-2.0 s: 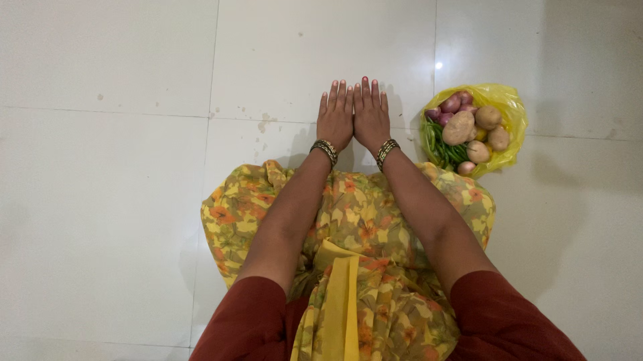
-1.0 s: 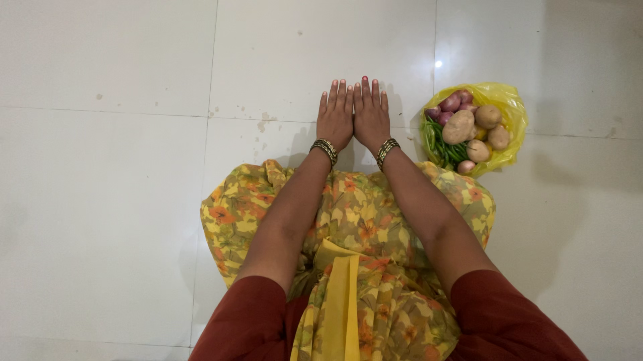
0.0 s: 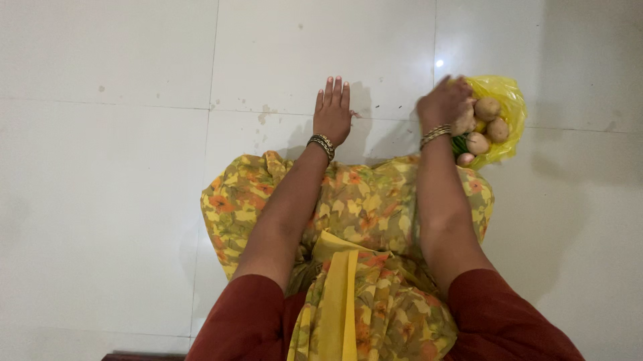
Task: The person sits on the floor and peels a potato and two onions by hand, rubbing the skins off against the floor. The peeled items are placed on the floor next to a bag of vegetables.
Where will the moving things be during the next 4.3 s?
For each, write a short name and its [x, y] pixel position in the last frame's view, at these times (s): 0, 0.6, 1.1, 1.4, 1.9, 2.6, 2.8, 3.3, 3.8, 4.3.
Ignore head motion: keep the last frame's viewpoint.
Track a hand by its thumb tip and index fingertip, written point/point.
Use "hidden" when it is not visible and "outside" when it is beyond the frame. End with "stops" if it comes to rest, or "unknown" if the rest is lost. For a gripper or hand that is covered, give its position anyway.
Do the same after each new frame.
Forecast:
large oblong tan potato: [461, 118] [456, 116] [361, 100] [326, 88] [348, 121] [335, 111] [356, 118] [318, 88] [354, 114] [320, 95]
left hand: [352, 110]/[345, 82] [335, 106]/[320, 86] [354, 91]/[358, 81] [318, 83]/[320, 73] [345, 114]/[346, 100] [319, 92]/[350, 90] [359, 118]/[359, 100] [297, 82]/[313, 74] [358, 109]/[357, 89] [310, 84]/[318, 80]
right hand: [431, 98]/[451, 80] [441, 103]/[464, 88] [360, 99]/[369, 78] [330, 116]/[328, 88] [355, 91]/[355, 78] [337, 112]/[336, 89] [362, 89]/[356, 78] [318, 121]/[317, 92] [365, 85]/[352, 82] [319, 111]/[322, 85]

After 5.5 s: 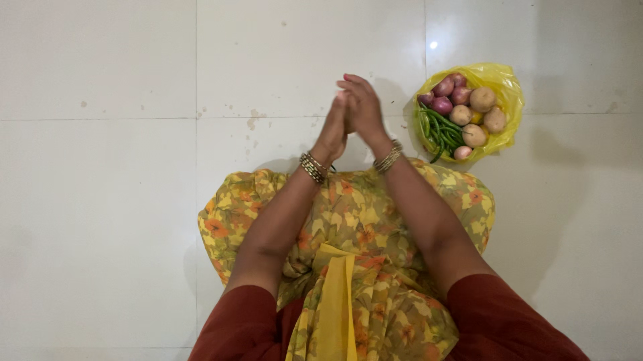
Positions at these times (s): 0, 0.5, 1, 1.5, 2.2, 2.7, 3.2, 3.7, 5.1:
large oblong tan potato: [351, 111] [325, 97] [357, 113] [341, 102] [341, 111] [352, 111] [335, 109] [356, 113] [347, 111]
left hand: [338, 94]/[350, 88] [311, 85]/[333, 81] [357, 101]/[360, 95] [327, 88]/[331, 89] [316, 90]/[346, 84] [353, 102]/[351, 87] [308, 92]/[343, 82] [360, 110]/[358, 90] [339, 96]/[350, 99]
right hand: [346, 95]/[339, 84] [327, 112]/[327, 86] [359, 87]/[349, 88] [348, 92]/[347, 80] [341, 100]/[335, 84] [354, 95]/[348, 79] [334, 107]/[328, 88] [362, 88]/[352, 87] [349, 91]/[343, 84]

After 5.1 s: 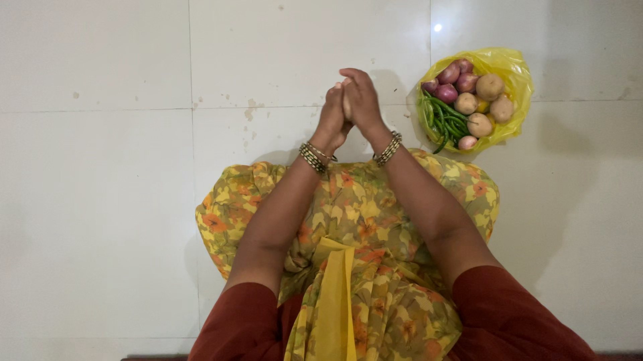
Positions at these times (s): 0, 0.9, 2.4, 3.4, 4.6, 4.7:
large oblong tan potato: [346, 101] [362, 104] [340, 94] [344, 93] [326, 85] [325, 84]
left hand: [337, 86]/[348, 89] [367, 98]/[366, 86] [339, 86]/[337, 78] [337, 81]/[339, 71] [307, 70]/[332, 70] [298, 76]/[322, 68]
right hand: [348, 81]/[341, 74] [371, 68]/[359, 61] [347, 82]/[345, 71] [345, 78]/[351, 63] [327, 101]/[330, 72] [325, 105]/[325, 75]

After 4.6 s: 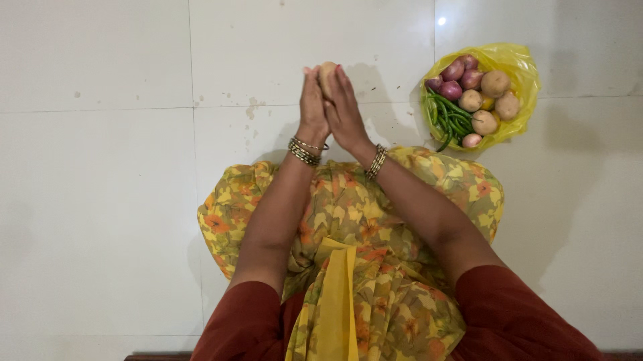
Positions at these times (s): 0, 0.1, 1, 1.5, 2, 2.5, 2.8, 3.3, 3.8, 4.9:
large oblong tan potato: [328, 81] [327, 80] [336, 81] [342, 79] [361, 100] [326, 83] [354, 100] [329, 85] [352, 97] [353, 98]
left hand: [308, 66]/[334, 66] [299, 73]/[324, 64] [325, 77]/[330, 64] [322, 77]/[344, 74] [365, 85]/[367, 90] [304, 71]/[330, 65] [344, 83]/[355, 79] [321, 76]/[325, 67] [332, 79]/[349, 74] [346, 82]/[354, 73]
right hand: [329, 97]/[332, 68] [327, 102]/[326, 71] [335, 91]/[343, 65] [337, 86]/[336, 65] [370, 70]/[357, 74] [328, 102]/[324, 73] [352, 80]/[345, 76] [333, 90]/[335, 66] [347, 83]/[344, 70] [351, 78]/[349, 67]

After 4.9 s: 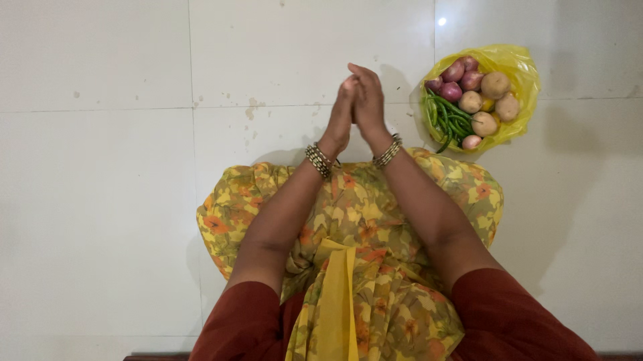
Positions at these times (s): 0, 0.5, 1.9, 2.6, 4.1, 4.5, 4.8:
large oblong tan potato: [355, 99] [346, 98] [351, 91] [369, 99] [357, 95] [361, 100] [334, 90]
left hand: [348, 83]/[356, 74] [343, 90]/[345, 79] [346, 76]/[355, 67] [366, 88]/[368, 74] [356, 80]/[362, 75] [358, 88]/[356, 77] [320, 81]/[325, 74]
right hand: [353, 79]/[351, 68] [352, 85]/[350, 71] [352, 91]/[350, 74] [370, 77]/[369, 75] [357, 82]/[354, 67] [369, 77]/[361, 69] [335, 112]/[327, 87]

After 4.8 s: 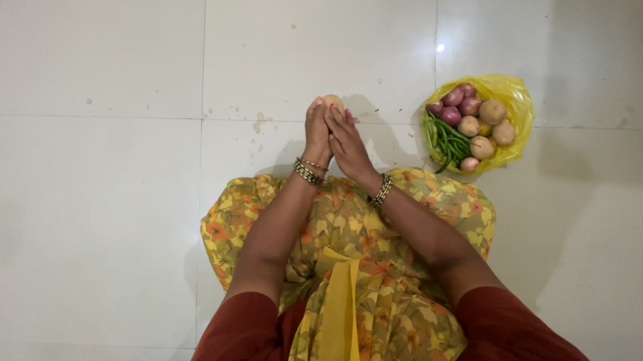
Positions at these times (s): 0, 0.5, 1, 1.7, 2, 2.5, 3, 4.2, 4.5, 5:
large oblong tan potato: [332, 112] [356, 127] [343, 121] [340, 124] [363, 129] [326, 119] [341, 120] [361, 127] [359, 126] [332, 115]
left hand: [319, 103]/[323, 96] [337, 105]/[364, 114] [345, 109]/[345, 107] [328, 105]/[344, 105] [364, 112]/[369, 120] [328, 101]/[333, 113] [328, 102]/[347, 98] [366, 115]/[366, 113] [367, 119]/[359, 106] [315, 96]/[337, 102]
right hand: [332, 134]/[325, 110] [365, 99]/[351, 108] [346, 109]/[341, 100] [341, 124]/[335, 104] [365, 105]/[354, 99] [333, 127]/[327, 105] [342, 119]/[335, 99] [361, 109]/[352, 101] [371, 100]/[361, 93] [333, 135]/[324, 113]

